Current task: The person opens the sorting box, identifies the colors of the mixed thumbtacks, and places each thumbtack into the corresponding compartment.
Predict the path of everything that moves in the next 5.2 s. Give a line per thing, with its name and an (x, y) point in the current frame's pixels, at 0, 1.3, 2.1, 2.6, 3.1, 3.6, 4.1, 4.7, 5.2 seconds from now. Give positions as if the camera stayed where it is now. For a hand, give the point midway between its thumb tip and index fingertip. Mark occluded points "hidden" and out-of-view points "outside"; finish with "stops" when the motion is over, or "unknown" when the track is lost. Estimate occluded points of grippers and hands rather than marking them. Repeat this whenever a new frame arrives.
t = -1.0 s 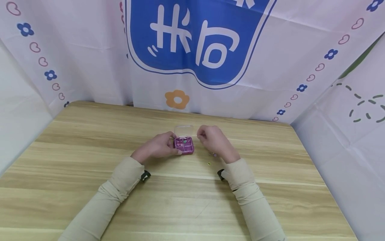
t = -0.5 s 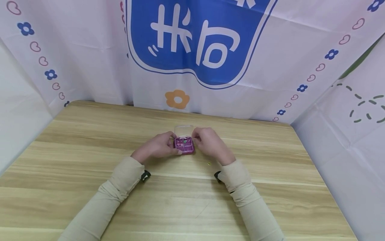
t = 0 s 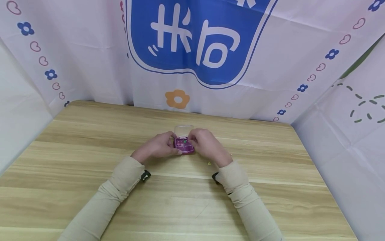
green thumbtack: hidden hidden hidden hidden (211, 145) (211, 145) (210, 144) (209, 143) (205, 138)
right hand: (185, 141) (182, 141) (185, 140) (196, 140) unknown

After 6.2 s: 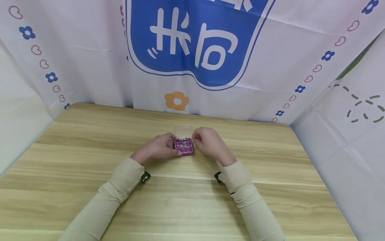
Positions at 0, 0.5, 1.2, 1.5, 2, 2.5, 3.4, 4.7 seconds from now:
pink thumbtack: (221, 155) (221, 155) (221, 155) (221, 155) (221, 155) (221, 155) (221, 152) (200, 140)

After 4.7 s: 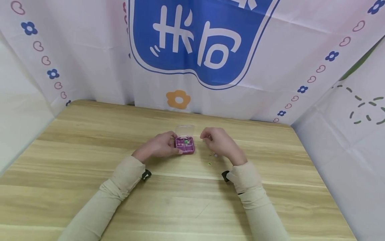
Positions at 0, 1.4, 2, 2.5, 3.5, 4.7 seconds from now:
pink thumbtack: (202, 139) (179, 143) stops
white thumbtack: hidden hidden hidden hidden (214, 151) (202, 145)
right hand: (197, 139) (175, 147) (175, 147) (177, 145) (208, 150) (198, 145)

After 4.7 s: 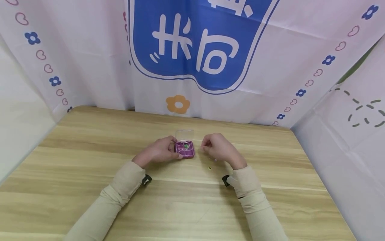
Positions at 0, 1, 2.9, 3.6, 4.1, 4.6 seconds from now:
white thumbtack: (202, 149) (182, 151) hidden (180, 152) stops
right hand: (198, 149) (178, 154) unknown

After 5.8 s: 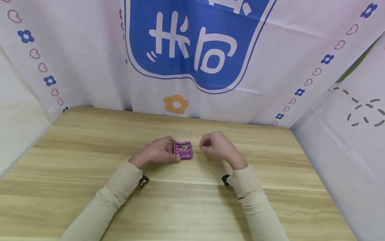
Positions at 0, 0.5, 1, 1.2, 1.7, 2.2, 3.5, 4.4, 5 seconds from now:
white thumbtack: (200, 147) (192, 148) (184, 149) (181, 150) stops
right hand: (196, 148) (187, 150) (178, 153) (177, 152) (175, 153) (176, 152) (194, 148) (202, 158) (201, 153)

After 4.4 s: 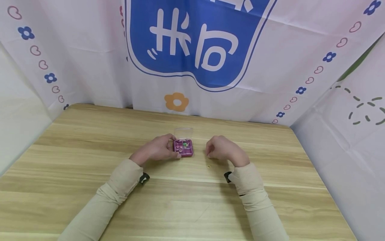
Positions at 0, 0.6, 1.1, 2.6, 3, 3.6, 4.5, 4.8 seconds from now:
white thumbtack: (207, 155) (206, 151) (200, 145) (181, 149) stops
right hand: (203, 156) (202, 151) (196, 146) (178, 149) (176, 152) (176, 150) (189, 147) (210, 144)

